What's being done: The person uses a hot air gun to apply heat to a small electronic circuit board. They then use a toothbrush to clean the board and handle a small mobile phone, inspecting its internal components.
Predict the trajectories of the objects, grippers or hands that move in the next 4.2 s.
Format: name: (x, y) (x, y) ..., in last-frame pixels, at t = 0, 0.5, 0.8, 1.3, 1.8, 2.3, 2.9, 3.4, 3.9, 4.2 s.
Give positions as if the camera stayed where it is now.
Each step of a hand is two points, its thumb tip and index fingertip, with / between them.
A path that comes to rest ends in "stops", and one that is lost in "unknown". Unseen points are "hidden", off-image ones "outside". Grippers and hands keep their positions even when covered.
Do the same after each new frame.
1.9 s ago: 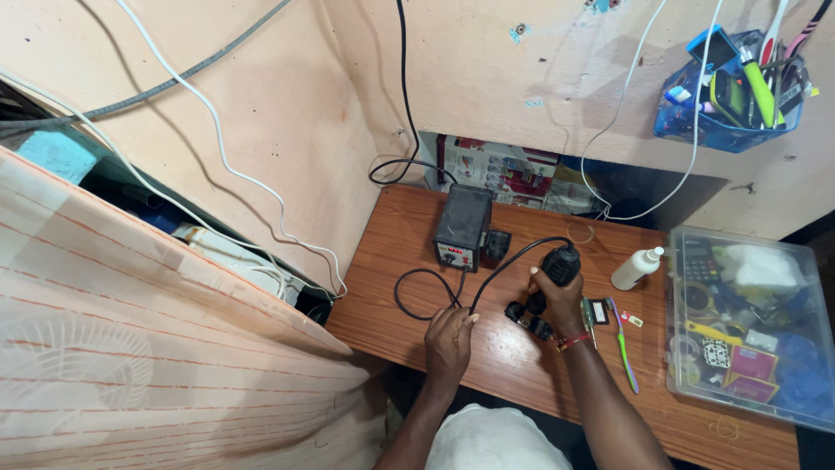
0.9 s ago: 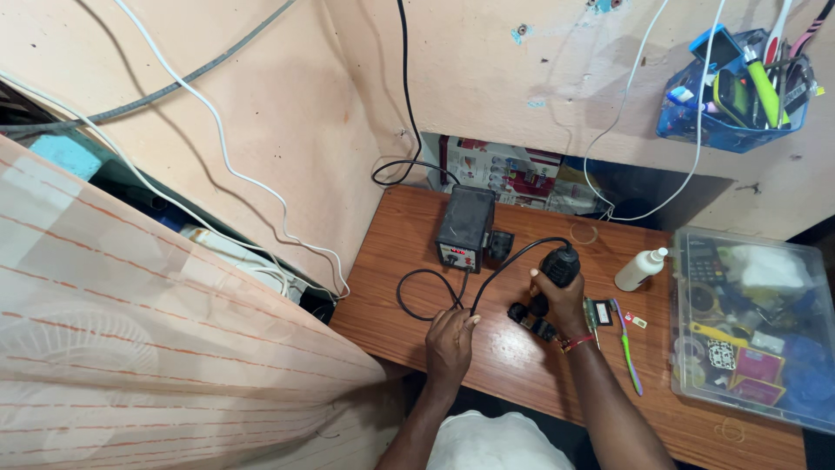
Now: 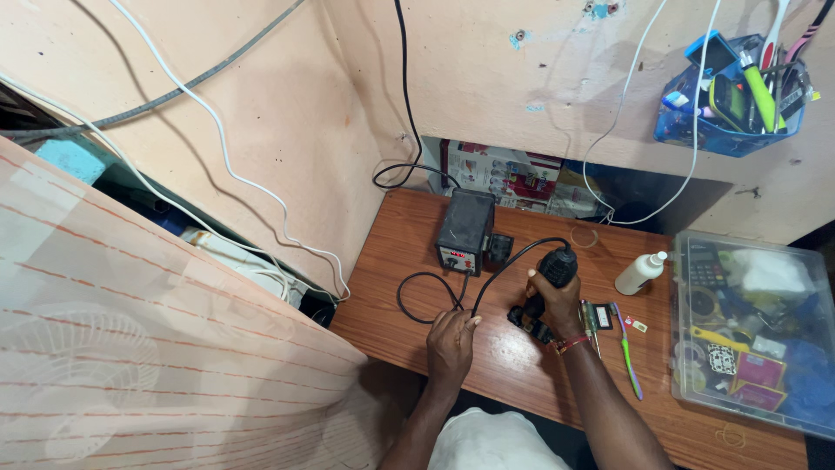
black hot air gun: (553, 272) (559, 277) (561, 276) (558, 272) (558, 273) (559, 276) (581, 282) (593, 284) (598, 285) (600, 285)
left hand: (477, 318)/(471, 316) (480, 319)/(476, 317) (481, 320)/(477, 316) (480, 320)/(475, 317) (481, 319)/(476, 315) (480, 319)/(476, 315) (491, 322)/(488, 318) (505, 326)/(501, 320) stops
right hand: (530, 272)/(534, 276) (534, 277)/(539, 278) (536, 274)/(543, 274) (534, 270)/(538, 273) (534, 270)/(539, 274) (535, 274)/(541, 274) (557, 276)/(561, 279) (567, 275)/(572, 279) stops

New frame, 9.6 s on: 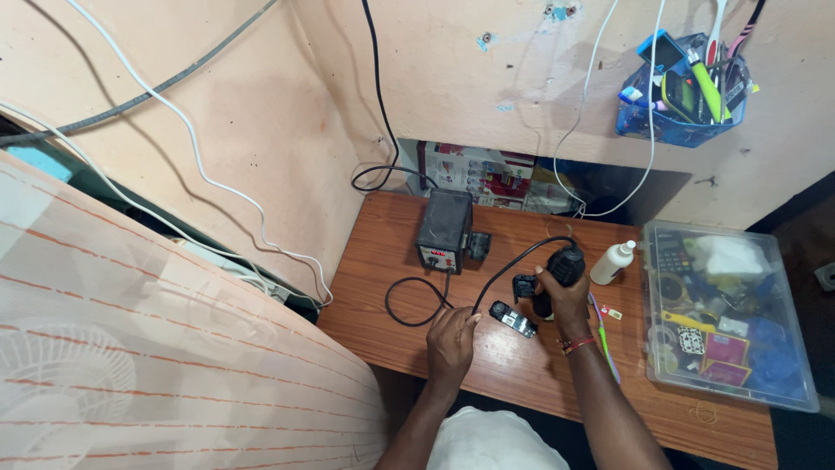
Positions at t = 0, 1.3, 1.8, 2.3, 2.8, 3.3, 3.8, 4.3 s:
black hot air gun: (562, 272) (562, 272) (561, 273) (559, 272) (559, 276) (596, 277) (535, 293) (484, 243)
left hand: (478, 316)/(477, 312) (479, 314)/(477, 312) (479, 315)/(477, 312) (477, 315)/(475, 312) (475, 317)/(473, 314) (478, 341)/(481, 329) (494, 309)/(505, 310) (473, 275)/(477, 268)
right hand: (537, 268)/(542, 276) (537, 269)/(542, 275) (537, 273)/(544, 274) (536, 272)/(541, 275) (534, 274)/(539, 276) (561, 283)/(572, 269) (528, 317)/(505, 299) (491, 257)/(482, 235)

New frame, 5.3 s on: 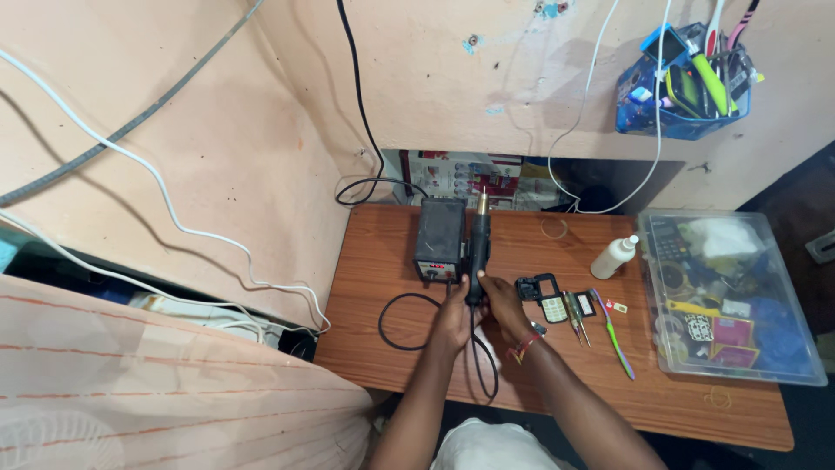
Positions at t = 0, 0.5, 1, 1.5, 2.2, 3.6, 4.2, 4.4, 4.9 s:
phone circuit board: (536, 328) (536, 328) (536, 328) (544, 334) (548, 337) (644, 345) (654, 346) (663, 351) (674, 353)
left hand: (464, 278)/(477, 281) (458, 288)/(461, 287) (500, 313)/(498, 298) (502, 337)/(513, 312) (513, 346)/(514, 326) (576, 377)/(558, 329) (589, 386)/(564, 339) (593, 393)/(570, 344) (597, 394)/(574, 348)
right hand: (481, 274)/(474, 288) (483, 276)/(478, 287) (531, 292)/(524, 289) (549, 337)/(553, 332) (571, 350)/(574, 337) (588, 369)/(563, 327) (602, 375)/(574, 334) (607, 380)/(577, 339) (611, 383)/(578, 339)

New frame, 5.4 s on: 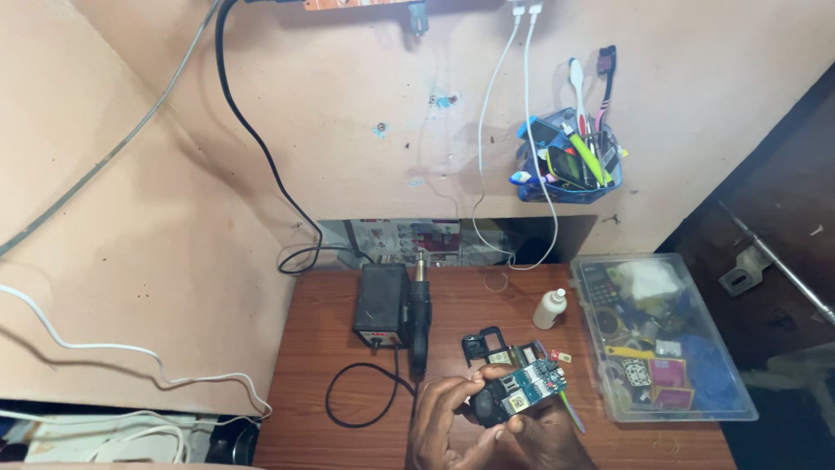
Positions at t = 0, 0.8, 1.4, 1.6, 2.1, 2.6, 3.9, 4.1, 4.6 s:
phone circuit board: (518, 393) (513, 403) (514, 397) (513, 388) (500, 365) (492, 352) (468, 350) stops
purple and green toothbrush: (571, 411) (571, 411) (571, 411) (571, 411) (571, 411) (539, 375) (529, 368) (513, 381) (530, 374)
left hand: (502, 429)/(479, 382) (495, 437)/(467, 388) (500, 433)/(470, 384) (496, 424)/(471, 375) (481, 391)/(468, 351) (466, 363)/(462, 331) (464, 377)/(442, 343) stops
right hand: (516, 422)/(494, 375) (504, 430)/(482, 383) (507, 422)/(484, 378) (510, 414)/(488, 373) (534, 369)/(521, 337) (539, 389)/(548, 386) (536, 388)/(547, 373) (521, 404)/(531, 388) (536, 395)/(547, 378)

